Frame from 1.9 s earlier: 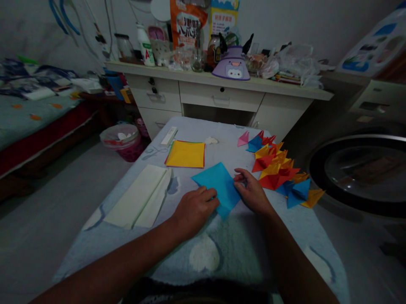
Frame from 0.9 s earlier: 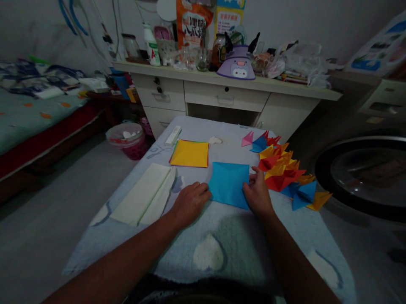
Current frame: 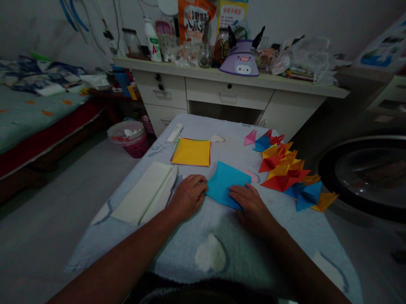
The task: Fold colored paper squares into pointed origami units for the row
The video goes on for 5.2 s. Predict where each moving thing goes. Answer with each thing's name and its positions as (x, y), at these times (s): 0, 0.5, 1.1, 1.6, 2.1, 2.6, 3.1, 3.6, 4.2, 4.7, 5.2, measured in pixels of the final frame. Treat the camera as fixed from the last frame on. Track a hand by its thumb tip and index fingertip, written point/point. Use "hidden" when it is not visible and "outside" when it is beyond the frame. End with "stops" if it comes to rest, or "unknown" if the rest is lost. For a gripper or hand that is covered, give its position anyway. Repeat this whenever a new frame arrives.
left hand: (203, 193)/(208, 193) (208, 195)/(208, 197) (206, 193)/(205, 194) (207, 192)/(209, 190) (222, 211)/(227, 203) (220, 210)/(227, 200) (223, 211)/(225, 201) (216, 214)/(218, 201) (204, 217)/(200, 197) (213, 217)/(210, 197) (211, 216)/(207, 197)
right hand: (242, 211)/(227, 195) (237, 205)/(229, 199) (236, 194)/(239, 196) (235, 194)/(240, 196) (236, 194)/(242, 197) (237, 193)/(243, 197) (236, 195)/(232, 192) (224, 207)/(221, 197) (217, 219)/(215, 197) (219, 218)/(217, 197) (240, 221)/(237, 199)

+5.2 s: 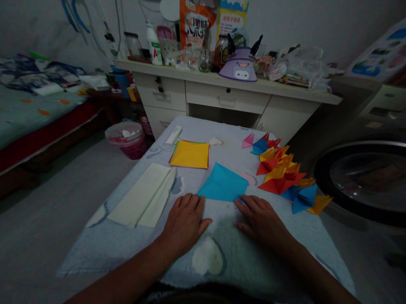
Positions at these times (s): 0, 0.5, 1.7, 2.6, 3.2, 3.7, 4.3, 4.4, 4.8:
left hand: (209, 219)/(205, 200) (207, 217)/(204, 200) (220, 206)/(228, 204) (202, 205)/(205, 206) (204, 206)/(204, 207) (202, 202)/(201, 203) (218, 219)/(228, 211) stops
right hand: (238, 223)/(234, 202) (250, 222)/(245, 203) (234, 205)/(232, 199) (231, 215)/(223, 205) (232, 204)/(230, 204) (232, 197)/(236, 200) (231, 196)/(237, 200) (232, 196)/(237, 199) (234, 195)/(238, 199)

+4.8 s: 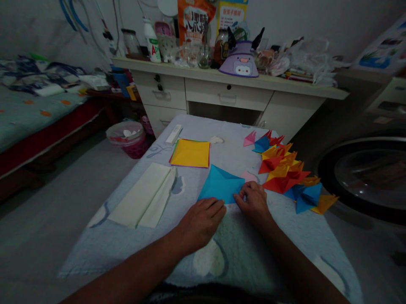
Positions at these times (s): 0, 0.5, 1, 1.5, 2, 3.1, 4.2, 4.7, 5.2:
blue paper square: (220, 186) (221, 186) (221, 184) (218, 183) (218, 184) (221, 187) (222, 183) (230, 182) (223, 187)
left hand: (220, 219)/(228, 211) (218, 219)/(227, 210) (218, 219)/(225, 212) (205, 224)/(209, 215) (204, 223)/(208, 207) (202, 223)/(206, 208) (216, 211)/(223, 193) (219, 207)/(222, 210) (200, 203)/(201, 207)
right hand: (236, 194)/(240, 198) (236, 194)/(240, 194) (228, 202)/(221, 201) (216, 199)/(221, 196) (215, 201)/(222, 191) (246, 197)/(244, 182) (239, 196)/(240, 196) (237, 204)/(236, 191) (240, 204)/(230, 196)

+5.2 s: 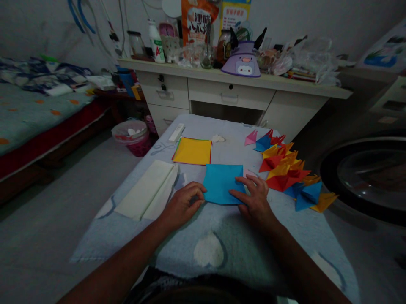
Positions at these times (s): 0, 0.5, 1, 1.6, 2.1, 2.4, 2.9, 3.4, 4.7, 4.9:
left hand: (201, 199)/(202, 203) (202, 201)/(204, 203) (201, 201)/(201, 202) (201, 199)/(200, 201) (209, 206)/(216, 203) (215, 214)/(224, 204) (215, 214)/(224, 204) (216, 213)/(223, 205) (197, 215)/(201, 212) (197, 215)/(201, 213)
right hand: (240, 201)/(230, 193) (235, 204)/(227, 196) (234, 196)/(232, 195) (233, 189)/(236, 192) (232, 189)/(236, 192) (233, 189)/(237, 191) (234, 188)/(237, 189) (225, 195)/(222, 195) (223, 194)/(233, 176) (228, 192)/(238, 175)

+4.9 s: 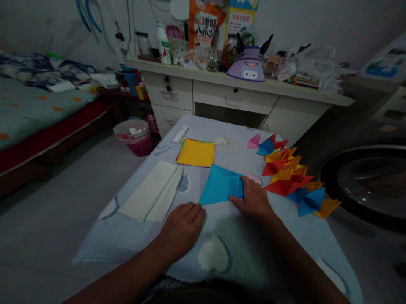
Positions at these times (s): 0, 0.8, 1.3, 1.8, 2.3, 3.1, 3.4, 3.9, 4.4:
blue paper square: (221, 184) (222, 184) (224, 178) (233, 181) (227, 181) (223, 185) stops
left hand: (200, 217)/(204, 216) (204, 209)/(202, 214) (231, 198)/(235, 182) (224, 203)/(228, 204) (207, 200)/(211, 202) (205, 203)/(205, 203) (205, 205)/(206, 205) (205, 201)/(205, 202) (204, 199)/(203, 199)
right hand: (231, 195)/(241, 178) (247, 192)/(248, 185) (239, 196)/(238, 194) (246, 198)/(240, 184) (245, 199)/(235, 193) (242, 204)/(233, 198) (245, 204)/(237, 200) (237, 200)/(236, 201) (234, 195)/(238, 199)

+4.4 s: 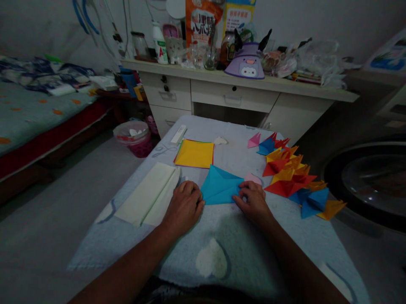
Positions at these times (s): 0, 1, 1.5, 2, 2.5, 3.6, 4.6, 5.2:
left hand: (203, 201)/(202, 201) (218, 218)/(228, 210) (219, 218)/(227, 210) (206, 218)/(211, 213) (200, 218)/(203, 215) (196, 218)/(204, 202) (211, 213)/(215, 214) (213, 217)/(214, 215)
right hand: (234, 196)/(238, 200) (234, 194)/(239, 197) (230, 199)/(225, 197) (219, 198)/(227, 192) (226, 197)/(236, 183) (237, 194)/(233, 177) (250, 209)/(249, 212) (241, 212)/(237, 207)

